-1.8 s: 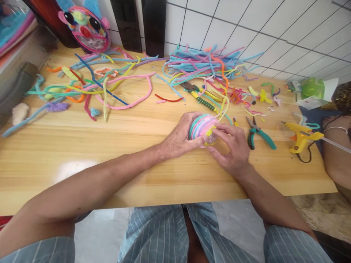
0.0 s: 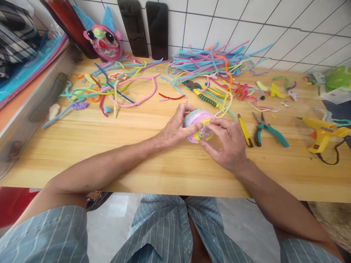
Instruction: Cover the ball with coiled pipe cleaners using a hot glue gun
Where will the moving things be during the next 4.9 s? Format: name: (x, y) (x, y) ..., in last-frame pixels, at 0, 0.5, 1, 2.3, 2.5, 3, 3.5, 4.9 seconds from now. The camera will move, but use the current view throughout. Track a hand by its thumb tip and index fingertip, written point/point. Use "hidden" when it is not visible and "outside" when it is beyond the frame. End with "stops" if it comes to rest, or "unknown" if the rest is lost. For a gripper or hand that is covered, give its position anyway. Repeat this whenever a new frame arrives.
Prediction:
left hand: (204, 126)/(194, 113) (201, 128)/(201, 112) (200, 127)/(200, 111) (202, 127)/(197, 110) (202, 129)/(199, 111) (205, 133)/(203, 114) (208, 137)/(207, 116) (204, 135)/(203, 115)
right hand: (200, 139)/(204, 124) (202, 139)/(203, 123) (203, 138)/(204, 123) (207, 137)/(206, 122) (209, 135)/(208, 120) (209, 132)/(209, 129) (212, 132)/(212, 131) (214, 129)/(211, 129)

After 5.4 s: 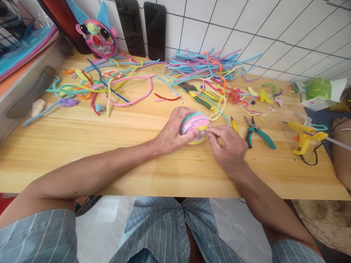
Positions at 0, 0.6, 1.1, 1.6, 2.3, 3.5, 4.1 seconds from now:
left hand: (198, 133)/(196, 115) (197, 129)/(192, 112) (198, 129)/(194, 113) (200, 137)/(194, 113) (203, 128)/(193, 115) (199, 126)/(193, 113) (197, 125)/(190, 112)
right hand: (208, 132)/(202, 131) (197, 136)/(201, 127) (196, 136)/(202, 128) (197, 137)/(202, 128) (194, 138)/(200, 129) (194, 139)/(197, 127) (197, 139)/(198, 128)

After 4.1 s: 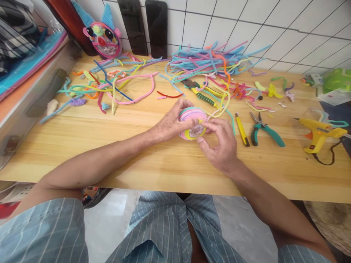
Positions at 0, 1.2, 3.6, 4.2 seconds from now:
ball wrapped in pastel pipe cleaners: (192, 123) (193, 124) (193, 116) (195, 118)
yellow hot glue gun: (320, 131) (320, 131) (247, 124) (240, 123)
left hand: (198, 122)/(192, 109) (199, 123)/(191, 109) (196, 117)/(188, 100) (200, 124)/(191, 102)
right hand: (199, 136)/(199, 124) (195, 135)/(198, 124) (228, 130)/(230, 129) (223, 133)/(226, 133)

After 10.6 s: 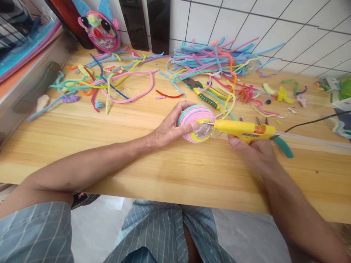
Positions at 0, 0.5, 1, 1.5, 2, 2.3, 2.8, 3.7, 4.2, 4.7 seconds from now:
yellow hot glue gun: (245, 130) (245, 130) (245, 130) (247, 130) (247, 134) (250, 134) (336, 146) (328, 150) stops
left hand: (199, 126)/(195, 106) (199, 126)/(195, 106) (199, 127)/(195, 106) (199, 124)/(196, 106) (199, 125)/(197, 106) (200, 126)/(198, 106) (201, 134)/(197, 110) stops
right hand: (226, 137)/(228, 140) (225, 137)/(227, 140) (225, 138)/(226, 140) (227, 136)/(226, 139) (228, 138)/(236, 147) (232, 140)/(240, 148) (313, 142)/(309, 148) (244, 135)/(244, 131) (247, 134)/(249, 128) (251, 136)/(251, 130)

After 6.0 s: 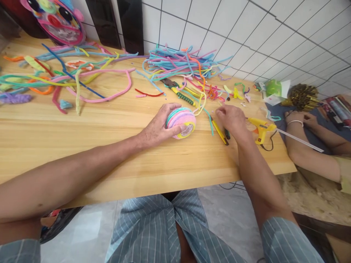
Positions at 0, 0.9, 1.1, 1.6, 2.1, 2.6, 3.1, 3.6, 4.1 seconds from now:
right hand: (218, 112)/(216, 114) (217, 112)/(214, 110) (218, 114)/(213, 113) (215, 117)/(211, 118) (219, 112)/(217, 108) (233, 114)/(228, 114) (225, 118)/(224, 117) (216, 112)/(213, 112) (218, 113)/(214, 111)

